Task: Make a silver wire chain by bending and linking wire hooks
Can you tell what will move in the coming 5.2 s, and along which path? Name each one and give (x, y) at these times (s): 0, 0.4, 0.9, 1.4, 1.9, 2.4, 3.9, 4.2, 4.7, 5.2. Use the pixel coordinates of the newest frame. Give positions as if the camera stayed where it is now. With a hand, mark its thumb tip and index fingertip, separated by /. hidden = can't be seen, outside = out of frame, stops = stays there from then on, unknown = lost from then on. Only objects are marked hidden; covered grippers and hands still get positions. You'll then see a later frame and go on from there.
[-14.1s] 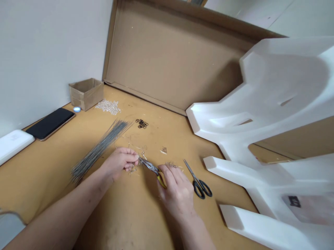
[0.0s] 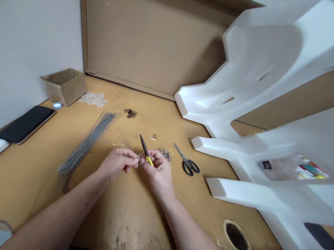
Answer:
yellow-handled needle-nose pliers: (147, 154) (148, 154) (148, 155) (152, 152) (137, 159) (140, 169) stops
silver wire hook chain: (139, 158) (138, 156) (139, 158) (128, 145) (128, 146) (136, 152) (138, 158) (139, 157) (142, 158) (142, 159)
left hand: (139, 160)/(137, 162) (138, 157)/(136, 158) (139, 160)/(137, 161) (125, 141)/(122, 142) (126, 143)/(124, 141) (136, 154)/(134, 153) (138, 158)/(135, 155) (137, 160)/(137, 157) (142, 160)/(140, 159) (142, 162)/(140, 159)
right hand: (138, 158)/(144, 156) (140, 158)/(145, 155) (139, 159)/(145, 154) (146, 154)/(150, 154) (135, 163)/(137, 157) (136, 153)/(136, 152) (142, 157)/(143, 159) (142, 158)/(144, 161) (141, 157)/(146, 163) (142, 157)/(148, 167)

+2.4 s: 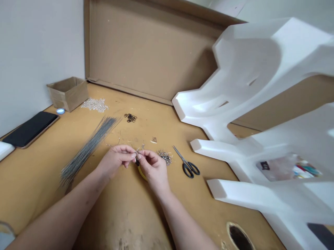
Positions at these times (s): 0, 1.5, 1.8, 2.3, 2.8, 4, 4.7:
silver wire hook chain: (136, 154) (139, 159) (139, 159) (143, 159) (142, 161) (140, 160) (139, 162)
left hand: (136, 155)/(134, 155) (139, 159)/(136, 157) (138, 161)/(137, 159) (142, 161)/(141, 161) (143, 163)/(141, 161) (139, 157)/(138, 158) (138, 157)/(138, 161)
right hand: (137, 155)/(137, 154) (142, 158)/(144, 160) (143, 160)/(145, 162) (142, 159)/(146, 165) (143, 158)/(148, 169) (144, 160)/(147, 166) (141, 162)/(145, 168)

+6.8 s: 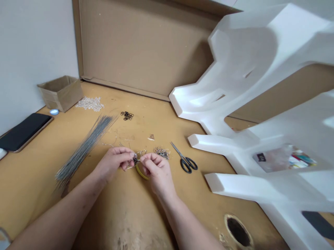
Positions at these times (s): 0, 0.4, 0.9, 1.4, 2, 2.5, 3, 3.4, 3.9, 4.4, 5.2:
left hand: (135, 153)/(134, 158) (135, 155)/(134, 159) (135, 156)/(135, 157) (138, 159)/(136, 158) (139, 160)/(136, 158) (139, 159)/(139, 159) (140, 162)/(139, 160) (137, 162)/(138, 160) (137, 159)/(138, 161) (139, 160)/(137, 160) (141, 162)/(138, 160)
right hand: (141, 156)/(142, 163) (142, 157)/(145, 164) (142, 157)/(146, 165) (143, 156)/(147, 162) (143, 157)/(146, 163) (143, 158)/(146, 163) (142, 159)/(146, 164) (144, 162)/(146, 164) (146, 162)/(149, 165) (145, 160)/(148, 163) (143, 159)/(145, 163)

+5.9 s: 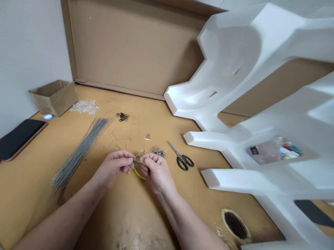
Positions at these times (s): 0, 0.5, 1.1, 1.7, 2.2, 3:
right hand: (143, 161)/(145, 165) (143, 161)/(146, 165) (143, 161)/(147, 165) (143, 161)/(147, 165) (140, 157)/(142, 157) (138, 156)/(140, 161)

